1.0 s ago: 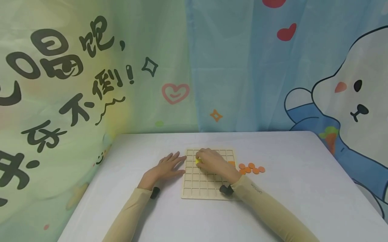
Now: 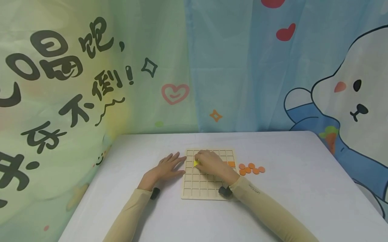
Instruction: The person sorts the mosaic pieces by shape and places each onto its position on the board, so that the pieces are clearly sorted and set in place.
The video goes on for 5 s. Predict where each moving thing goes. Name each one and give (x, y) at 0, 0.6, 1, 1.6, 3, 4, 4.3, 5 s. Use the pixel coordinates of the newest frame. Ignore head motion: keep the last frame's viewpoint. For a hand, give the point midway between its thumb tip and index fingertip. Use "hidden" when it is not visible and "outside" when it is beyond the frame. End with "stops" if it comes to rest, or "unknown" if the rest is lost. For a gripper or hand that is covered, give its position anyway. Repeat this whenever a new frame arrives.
right hand: (201, 163) (201, 163) (200, 163) (201, 163) (210, 162) (223, 164) (227, 166) (233, 164)

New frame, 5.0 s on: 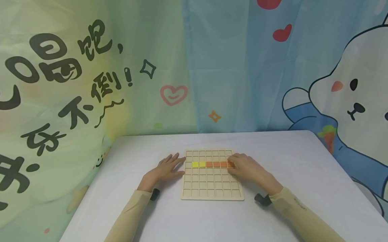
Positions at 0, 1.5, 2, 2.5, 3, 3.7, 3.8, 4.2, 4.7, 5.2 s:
orange round mosaic piece: (261, 169) (261, 169) (261, 169) (261, 169) (261, 169) (261, 167) (260, 167) (257, 167) (252, 165) (249, 165)
right hand: (232, 164) (257, 165) (266, 170) (264, 170) (263, 170) (263, 168) (262, 168) (259, 167) (254, 165) (251, 165)

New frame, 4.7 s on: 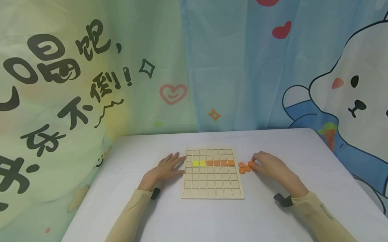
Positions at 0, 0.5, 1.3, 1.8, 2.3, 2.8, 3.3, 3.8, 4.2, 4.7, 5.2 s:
orange round mosaic piece: (252, 164) (249, 164) (243, 165) (237, 168) (235, 169) stops
right hand: (255, 164) (252, 164) (246, 163) (240, 167) (238, 168) (237, 168) (238, 168) (240, 169) (242, 167) (246, 166) (253, 165)

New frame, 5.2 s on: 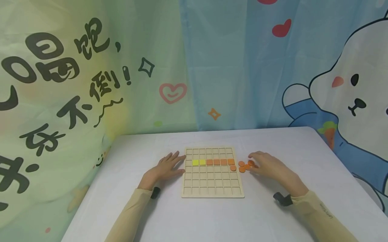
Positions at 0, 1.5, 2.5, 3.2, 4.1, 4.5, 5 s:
orange round mosaic piece: hidden (255, 167) (255, 166) (252, 165) (245, 165) (241, 165) (238, 166)
right hand: (253, 163) (259, 167) (258, 166) (255, 164) (247, 163) (244, 164) (242, 166)

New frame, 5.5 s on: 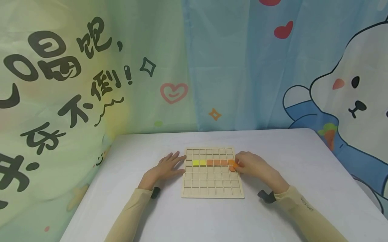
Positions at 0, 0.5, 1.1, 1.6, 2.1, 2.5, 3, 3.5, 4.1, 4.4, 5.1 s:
orange round mosaic piece: (235, 165) (229, 168) (225, 168) stops
right hand: (239, 166) (234, 167) (230, 169) (229, 168) (231, 167) (234, 166) (241, 164) (250, 164) (254, 163) stops

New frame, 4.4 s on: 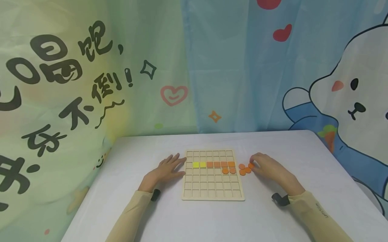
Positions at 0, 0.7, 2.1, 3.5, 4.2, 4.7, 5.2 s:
orange round mosaic piece: (251, 166) (251, 166) (250, 165) (242, 167) (235, 168) (229, 170) (223, 170)
right hand: (254, 166) (254, 166) (253, 165) (244, 166) (238, 169) (234, 170) (227, 170)

